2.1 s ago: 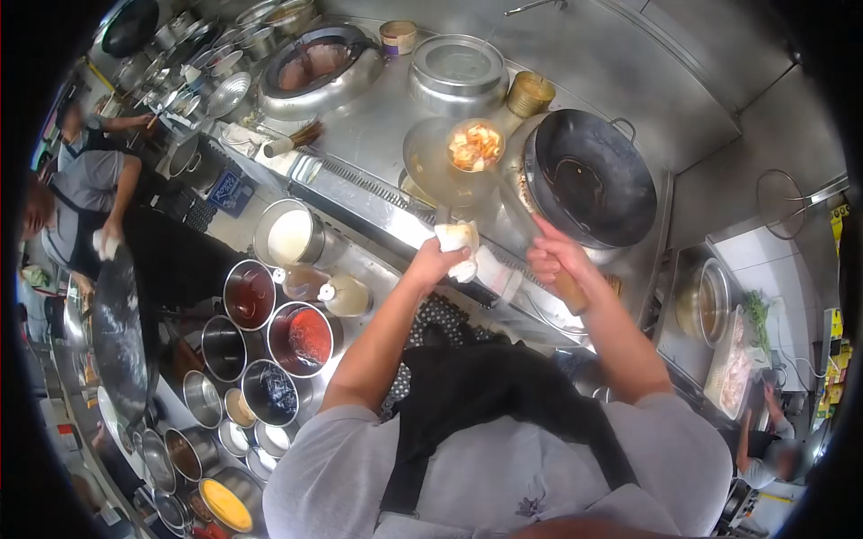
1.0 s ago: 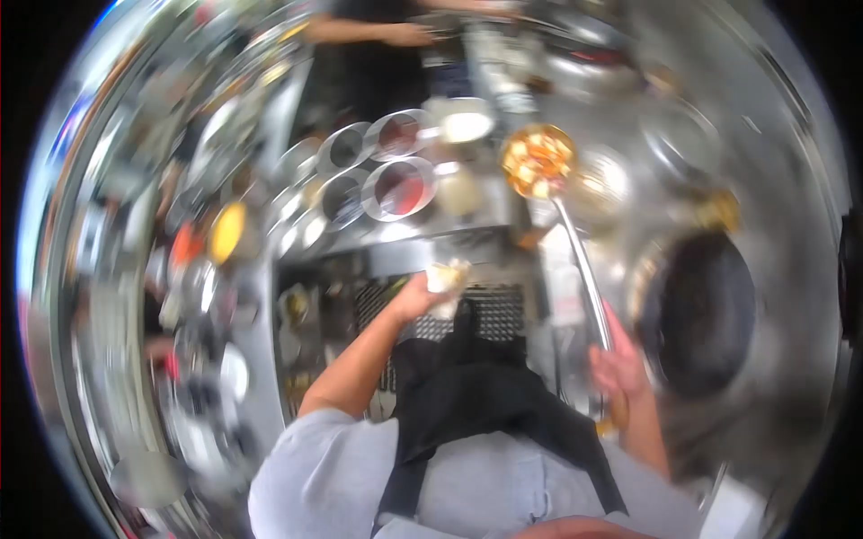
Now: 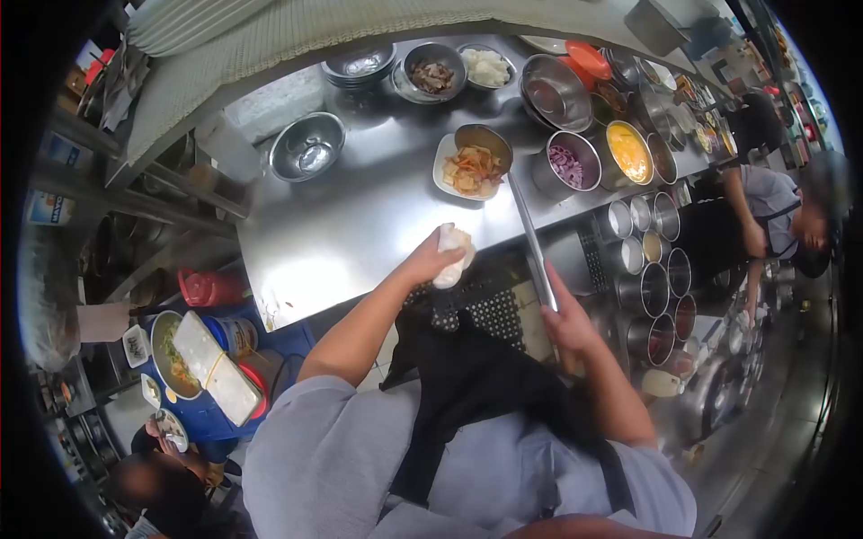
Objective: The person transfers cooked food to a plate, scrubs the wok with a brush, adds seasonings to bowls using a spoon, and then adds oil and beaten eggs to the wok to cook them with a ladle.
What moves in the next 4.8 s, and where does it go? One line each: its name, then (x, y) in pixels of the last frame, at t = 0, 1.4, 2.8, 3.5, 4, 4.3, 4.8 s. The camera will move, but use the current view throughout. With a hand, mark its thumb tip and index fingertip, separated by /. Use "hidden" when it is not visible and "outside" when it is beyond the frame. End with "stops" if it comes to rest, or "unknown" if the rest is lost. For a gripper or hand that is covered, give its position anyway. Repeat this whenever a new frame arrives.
long steel ladle: (523, 216) outside (660, 526) outside outside outside outside
perforated steel skimmer: (652, 458) (652, 458) (650, 450) (648, 494) outside outside (626, 526)
white cloth: (453, 255) (534, 377) (643, 453) (661, 483) outside outside (629, 527)
left hand: (463, 250)/(454, 231) (536, 389)/(532, 379) (650, 455)/(637, 456) (660, 491)/(655, 484) outside outside (626, 530)/(628, 523)
right hand: (547, 309)/(551, 265) outside (646, 518)/(646, 525) outside outside outside outside

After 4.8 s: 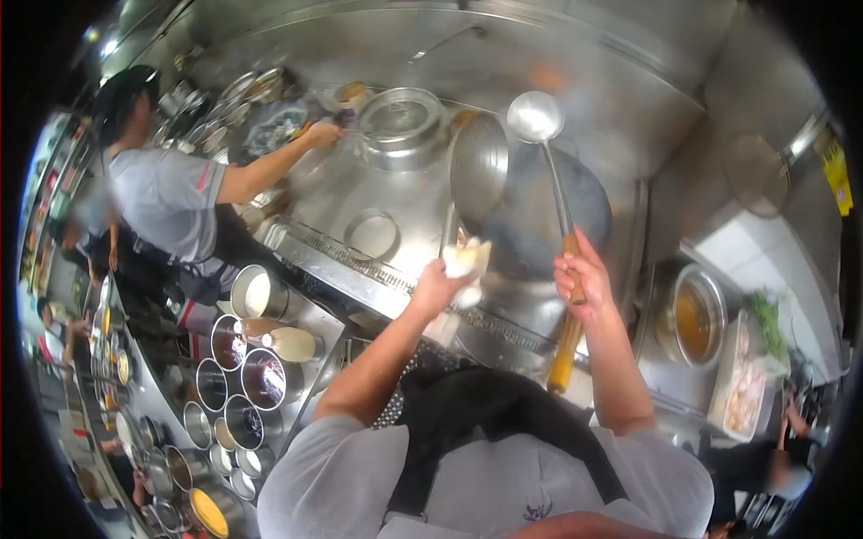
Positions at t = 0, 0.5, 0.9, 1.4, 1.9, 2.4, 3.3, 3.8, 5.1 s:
long steel ladle: (556, 182) (407, 124) (405, 129) (522, 196) (582, 234) (603, 345) (585, 339) stops
perforated steel skimmer: (477, 168) (361, 241) (367, 236) (367, 232) stops
bamboo wok brush: (565, 350) (565, 350) (565, 350) (565, 350) (565, 350) (565, 350) (497, 207) (528, 200) (531, 240)
white cloth: (467, 267) (338, 328) (359, 313) (368, 298) (478, 342) (502, 261) (444, 205) (447, 199) (443, 188)
left hand: (475, 278)/(463, 268) (337, 331)/(343, 321) (361, 311)/(367, 308) (384, 303)/(382, 292) (480, 335)/(479, 328) (518, 254)/(505, 252) (452, 211)/(435, 200) (454, 208)/(438, 197) (453, 191)/(439, 182)
right hand: (569, 257)/(574, 227) (399, 156)/(406, 144) (431, 140)/(438, 140) (563, 231)/(561, 224) (582, 308)/(590, 274) (562, 416)/(583, 393) (509, 218)/(513, 207) (540, 207)/(549, 203) (544, 250)/(548, 239)

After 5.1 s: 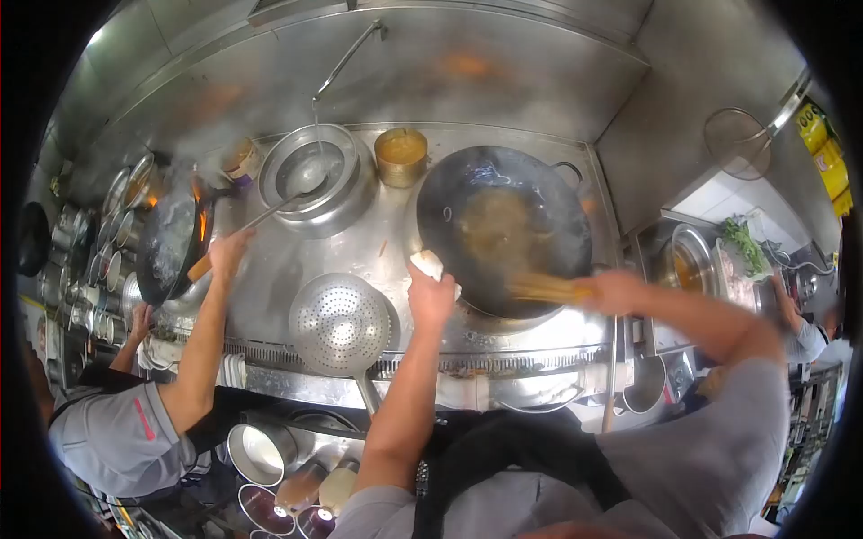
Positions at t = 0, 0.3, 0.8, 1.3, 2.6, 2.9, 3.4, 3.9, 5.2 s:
black wok: (503, 232) (504, 231) (503, 233) (500, 234) (488, 228) (500, 231) (525, 227) (577, 257) (508, 230)
bamboo wok brush: (553, 290) (514, 210) (517, 201) (534, 192) (566, 294) (657, 319) (655, 327) (612, 286) (541, 191)
white cloth: (430, 268) (427, 267) (426, 260) (437, 261) (434, 276) (497, 307) (604, 316) (631, 378) (512, 320)
left hand: (447, 269)/(419, 259) (439, 274)/(416, 256) (438, 274)/(425, 255) (450, 274)/(440, 256) (428, 281)/(421, 261) (480, 312)/(461, 278) (571, 310)/(550, 275) (604, 382)/(608, 357) (528, 325)/(505, 316)
right hand: (581, 305)/(572, 283) (531, 244)/(540, 239) (539, 232)/(544, 223) (554, 232)/(562, 229) (607, 319)/(603, 295) (687, 351)/(680, 334) (682, 352)/(674, 337) (634, 305)/(625, 298) (543, 227)/(554, 210)

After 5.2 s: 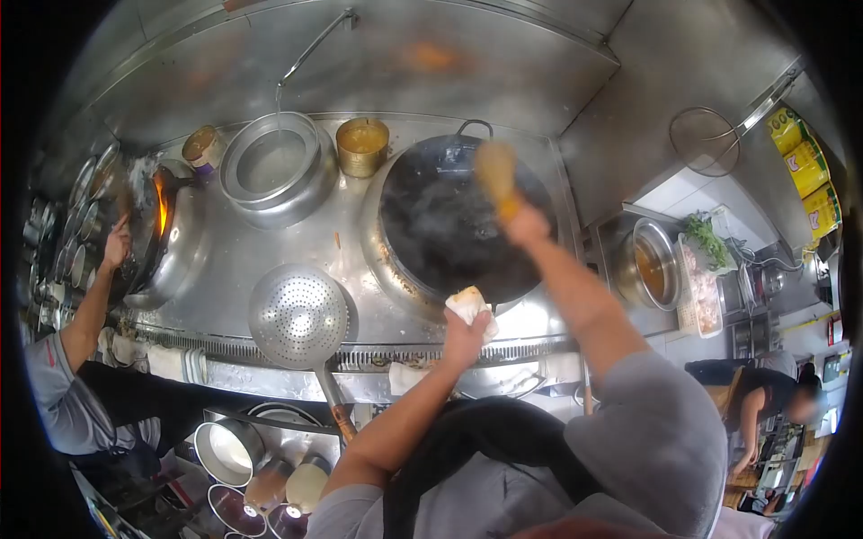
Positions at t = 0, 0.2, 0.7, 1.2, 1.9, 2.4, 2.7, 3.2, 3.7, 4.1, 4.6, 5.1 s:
long steel ladle: (585, 364) (585, 364) (585, 364) (585, 364) (585, 364) (585, 364) (586, 357) (589, 345) (591, 330) (547, 325) hidden hidden
bamboo wok brush: (500, 182) (449, 257) (457, 232) (632, 219) (548, 335) (548, 335) (548, 335) (548, 335) (548, 335) (548, 335) hidden hidden
white cloth: (469, 309) (463, 317) (429, 377) (469, 378) hidden hidden hidden hidden hidden hidden hidden hidden
left hand: (486, 313)/(463, 304) (477, 322)/(456, 304) (430, 391)/(421, 366) (470, 324)/(467, 300) (523, 337)/(525, 325) (487, 517)/(477, 515) outside outside outside outside outside outside
right hand: (502, 217)/(513, 200) (492, 281)/(481, 248) (483, 272)/(488, 256) (631, 267)/(648, 251) (591, 369)/(585, 357) (583, 406)/(571, 403) (563, 430)/(551, 416) (559, 418)/(552, 400) (589, 397)/(584, 379) (573, 381)/(558, 369) (460, 443)/(436, 439) outside

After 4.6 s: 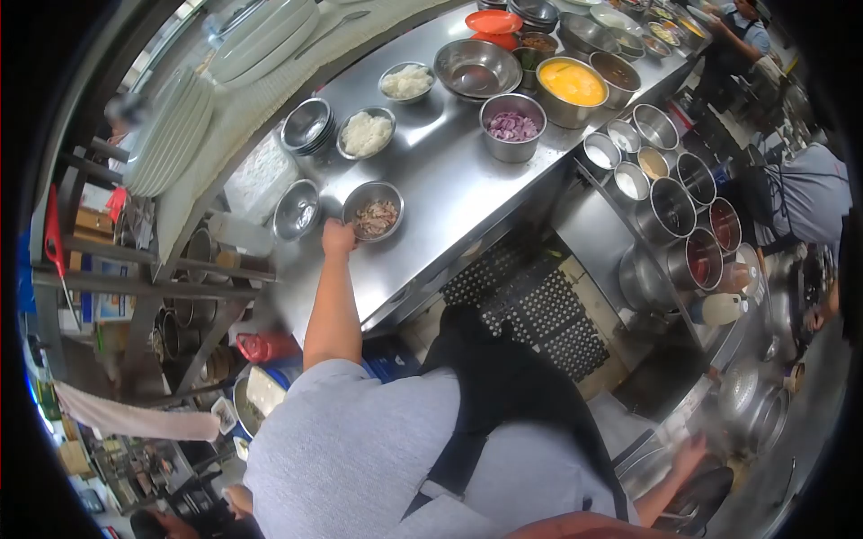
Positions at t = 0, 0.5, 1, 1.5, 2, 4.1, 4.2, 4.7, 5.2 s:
steel bowl of rice: (365, 133) (365, 132) (423, 151) (452, 170) stops
long metal spoon: hidden hidden hidden hidden (659, 121) (631, 139) (626, 131) (519, 114) (620, 115)
left hand: (348, 226)/(341, 223) (344, 169)/(337, 159) (400, 163)/(387, 153) (430, 176)/(407, 161) (288, 60)/(269, 58) (283, 79)/(273, 77) (293, 71)/(283, 68) (284, 71)/(275, 82) (301, 65)/(292, 61)
right hand: (689, 440)/(702, 431) (607, 331)/(608, 313) (650, 201)/(649, 192) (641, 143)/(637, 136) (664, 115)/(664, 115) (652, 136)/(648, 137) (649, 127)/(644, 127) (549, 97)/(545, 99) (646, 106)/(643, 108)

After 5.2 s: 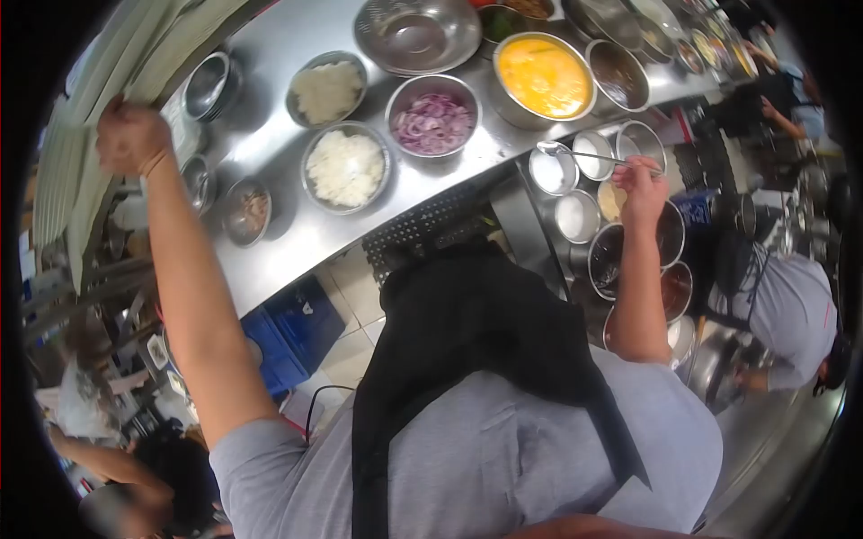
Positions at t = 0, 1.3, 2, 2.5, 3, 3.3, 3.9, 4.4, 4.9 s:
long metal spoon: (591, 155) (587, 167) (471, 115) (634, 178) (615, 163) (623, 173) (528, 142) (541, 185) (647, 220)
right hand: (634, 160)/(629, 159) (628, 182)/(623, 179) (529, 107)/(520, 105) (663, 188)/(660, 187) (637, 175)/(633, 172) (645, 192)/(642, 189) (591, 145)/(580, 141) (584, 171)/(580, 176) (669, 226)/(665, 225)

